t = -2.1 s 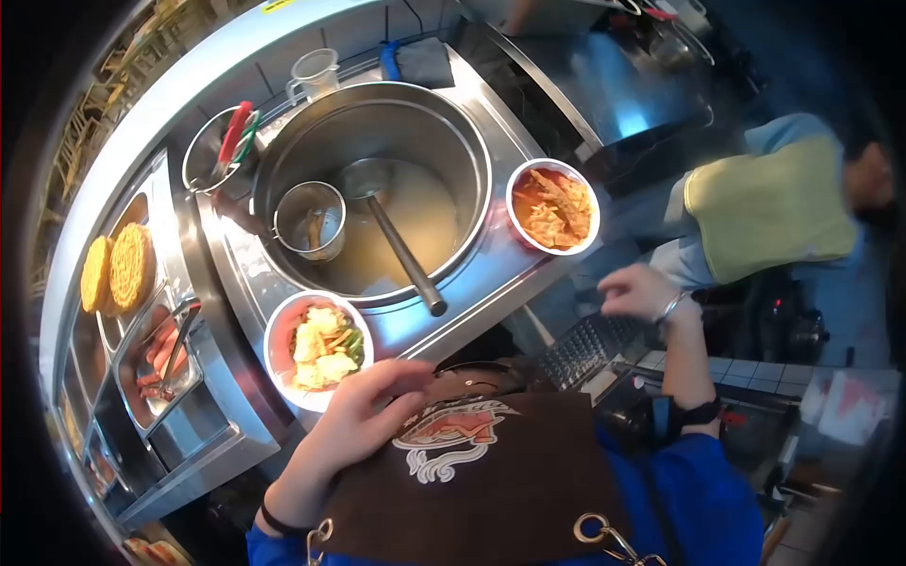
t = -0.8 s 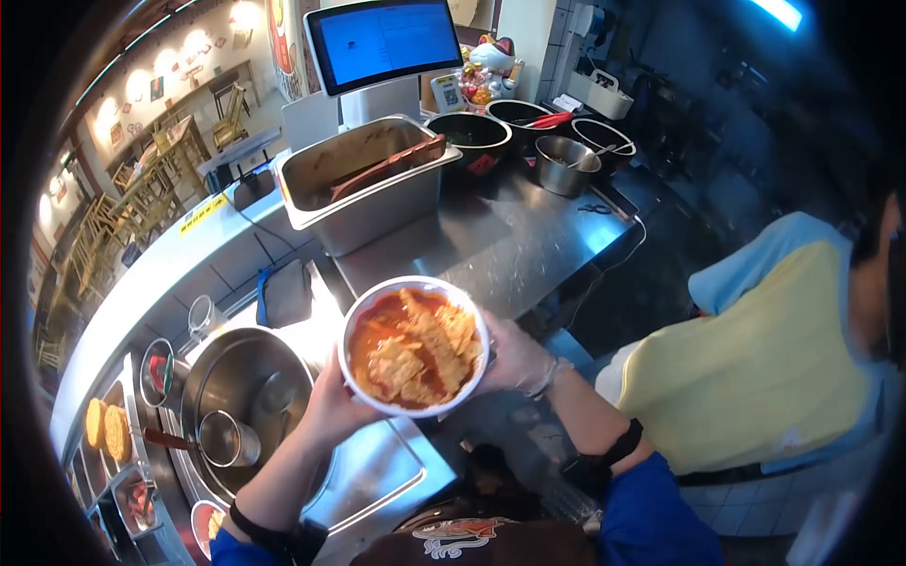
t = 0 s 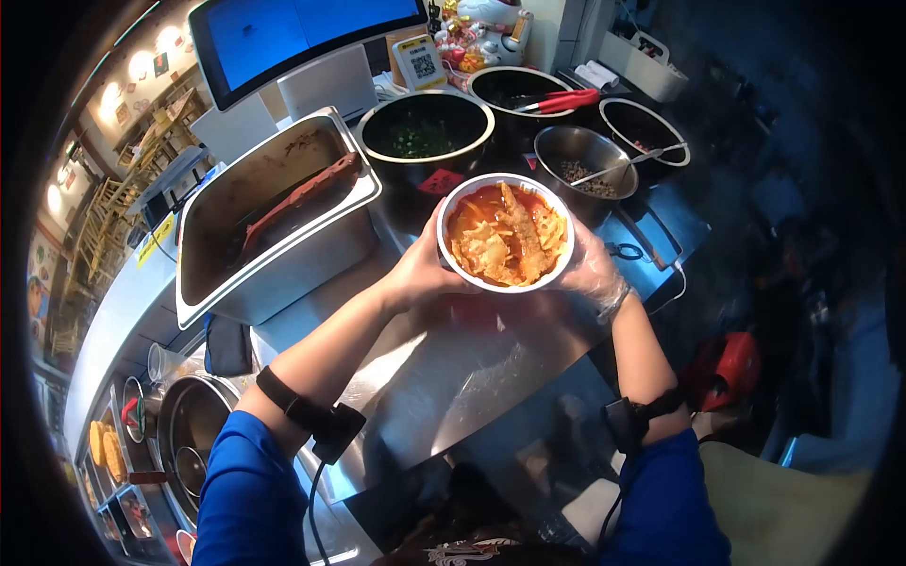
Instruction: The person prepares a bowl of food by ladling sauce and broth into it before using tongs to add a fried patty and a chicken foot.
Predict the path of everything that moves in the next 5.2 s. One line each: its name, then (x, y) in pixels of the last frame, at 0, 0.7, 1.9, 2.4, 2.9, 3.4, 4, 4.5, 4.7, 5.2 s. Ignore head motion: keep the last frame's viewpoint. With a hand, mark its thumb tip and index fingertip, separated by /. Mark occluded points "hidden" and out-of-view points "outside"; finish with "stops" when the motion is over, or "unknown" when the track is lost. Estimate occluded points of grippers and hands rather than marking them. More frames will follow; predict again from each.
steel broth ladle: (227, 518) (227, 518) (227, 518) (227, 518) (227, 518) (227, 518) (227, 518) (227, 518) (227, 518) (230, 484)
left hand: (480, 289)/(459, 194) (367, 461)/(323, 338) outside outside/(166, 560) (171, 561)/(166, 556) (170, 560)/(167, 555) (172, 562)/(166, 555) outside (203, 562)/(203, 538) (240, 501)/(243, 503)
right hand: (539, 286)/(548, 203) (648, 229)/(699, 146) (125, 485)/(131, 482) (132, 430)/(126, 406) (130, 429)/(122, 400) (138, 516)/(133, 502) (143, 514)/(132, 500) (216, 518)/(225, 510) (205, 514)/(212, 502) (234, 520)/(240, 504)

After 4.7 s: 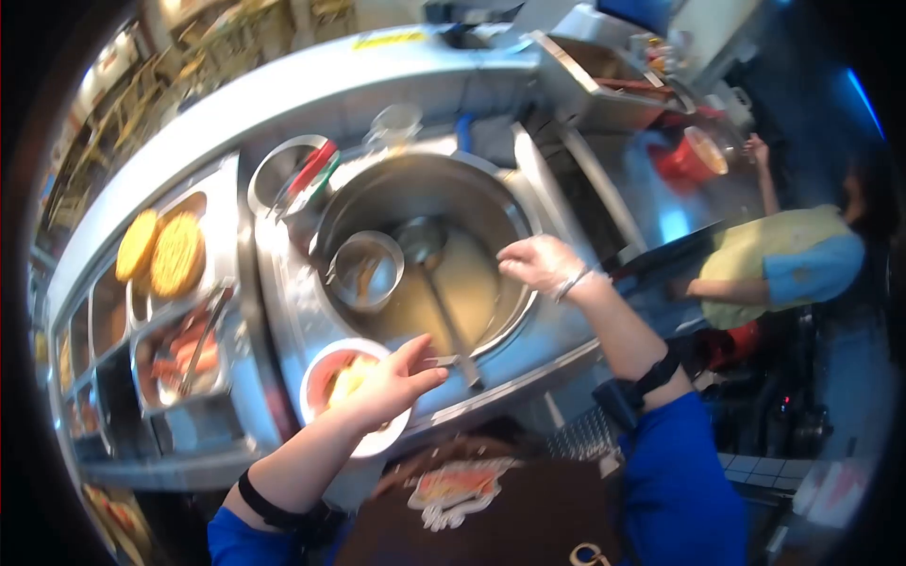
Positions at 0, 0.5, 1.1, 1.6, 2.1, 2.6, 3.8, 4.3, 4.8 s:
long wooden sauce spoon: (627, 85) (627, 85) (624, 83) (607, 81) (604, 68) (601, 78) (599, 74) (622, 88) (620, 90)
steel broth ladle: (443, 308) (453, 278) (462, 279) (484, 265) (470, 272) stops
left hand: (438, 374)/(424, 339) (463, 299)/(459, 306) (471, 307)/(468, 310) (491, 303)/(491, 307) (476, 305)/(476, 312) (478, 306)/(479, 312) (489, 302)/(489, 306) stops
right hand: (506, 267)/(504, 260) (645, 223)/(639, 216) (654, 83)/(648, 82) (632, 89)/(630, 86) (616, 72)/(617, 69) (621, 81)/(618, 80) (622, 78)/(620, 77) (649, 89)/(646, 88) (651, 94)/(654, 99)

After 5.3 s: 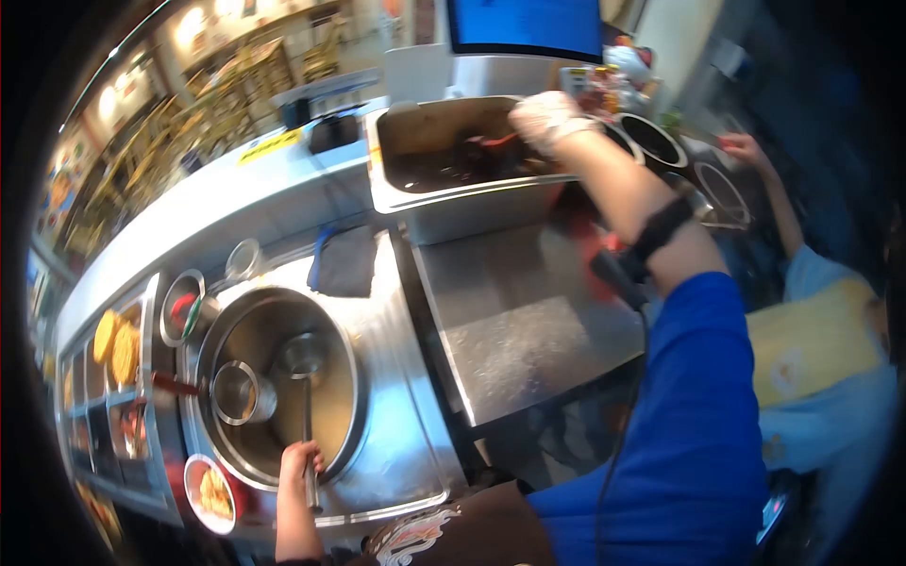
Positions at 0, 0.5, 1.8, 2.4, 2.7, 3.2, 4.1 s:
long wooden sauce spoon: (505, 140) (476, 164) (461, 145) (478, 170) (494, 172) stops
right hand: (532, 130)/(535, 128) (494, 153)/(489, 143) (485, 145)/(485, 141) (512, 164)/(506, 161) (528, 167)/(512, 174) (522, 163)/(513, 163) (521, 163)/(509, 161)

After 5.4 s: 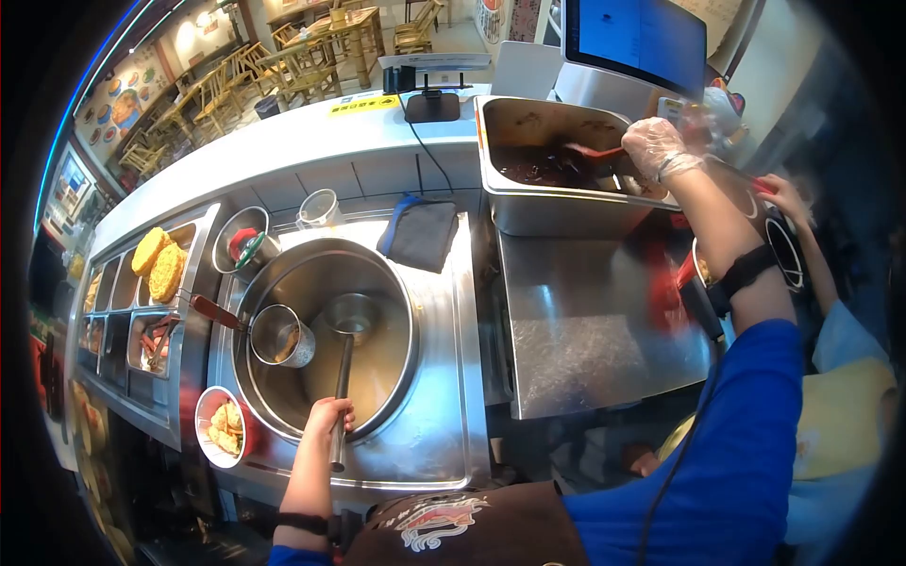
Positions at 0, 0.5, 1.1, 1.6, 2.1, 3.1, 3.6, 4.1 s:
long wooden sauce spoon: (612, 153) (619, 179) (595, 183) (595, 184) (585, 157) (622, 172) (582, 179) (573, 175)
right hand: (640, 152)/(640, 148) (651, 174)/(649, 168) (615, 196)/(613, 191) (620, 197)/(626, 198) (618, 180)/(616, 173) (650, 157)/(646, 154) (609, 189)/(605, 180) (599, 187)/(599, 185)

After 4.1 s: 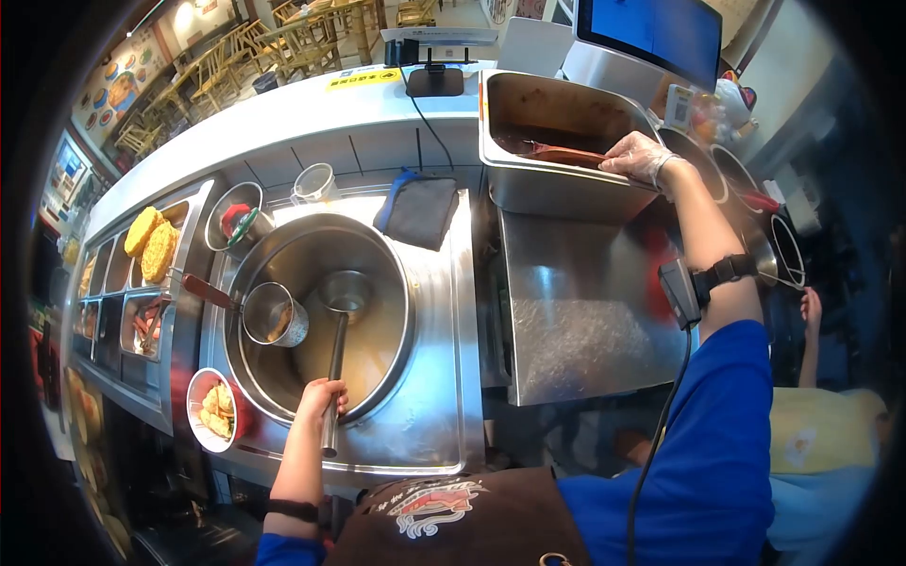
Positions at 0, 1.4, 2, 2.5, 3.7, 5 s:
long wooden sauce spoon: (580, 156) (602, 161) (588, 166) (571, 139) (603, 90) (591, 164)
steel broth ladle: (338, 350) (357, 355) (339, 350) (340, 347) (359, 360) (335, 352)
right hand: (607, 169)/(607, 167) (613, 173)/(617, 163) (611, 173)/(616, 170) (599, 151)/(611, 158) (609, 137)/(607, 132) (608, 170)/(622, 176)

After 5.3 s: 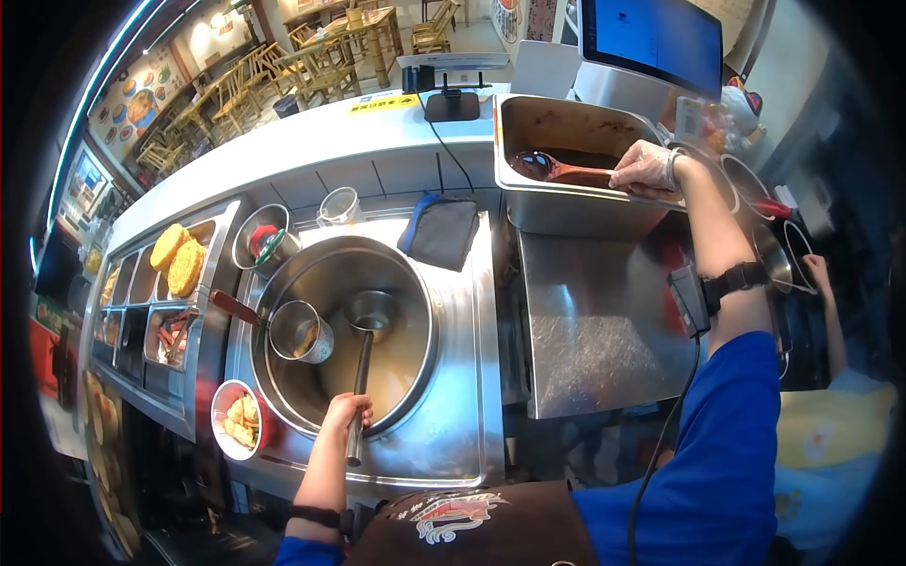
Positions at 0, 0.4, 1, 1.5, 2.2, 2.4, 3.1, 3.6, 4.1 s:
long wooden sauce spoon: (585, 171) (582, 157) (586, 158) (663, 175) (662, 182) (661, 189) (637, 201) (593, 203) (608, 192)
deep rectangular steel sauce pan: (582, 163) (582, 163) (582, 163) (582, 163) (585, 161) (587, 158) (592, 173) (600, 186) (605, 177)
steel broth ladle: (362, 365) (364, 364) (364, 365) (369, 366) hidden hidden hidden (368, 329) (368, 329)
left hand: (368, 398)/(365, 401) (367, 397)/(365, 401) (367, 397)/(365, 400) (371, 398)/(365, 396) (502, 163)/(513, 179) (509, 171)/(522, 187) (496, 153)/(507, 170) (503, 181)/(519, 189) (533, 192)/(549, 193)
right hand: (619, 185)/(632, 192) (607, 172)/(611, 176) (609, 173)/(621, 181) (694, 182)/(701, 182) (689, 181)/(690, 170) (681, 191)/(686, 174) (661, 197)/(659, 192) (616, 205)/(624, 209) (639, 203)/(640, 213)

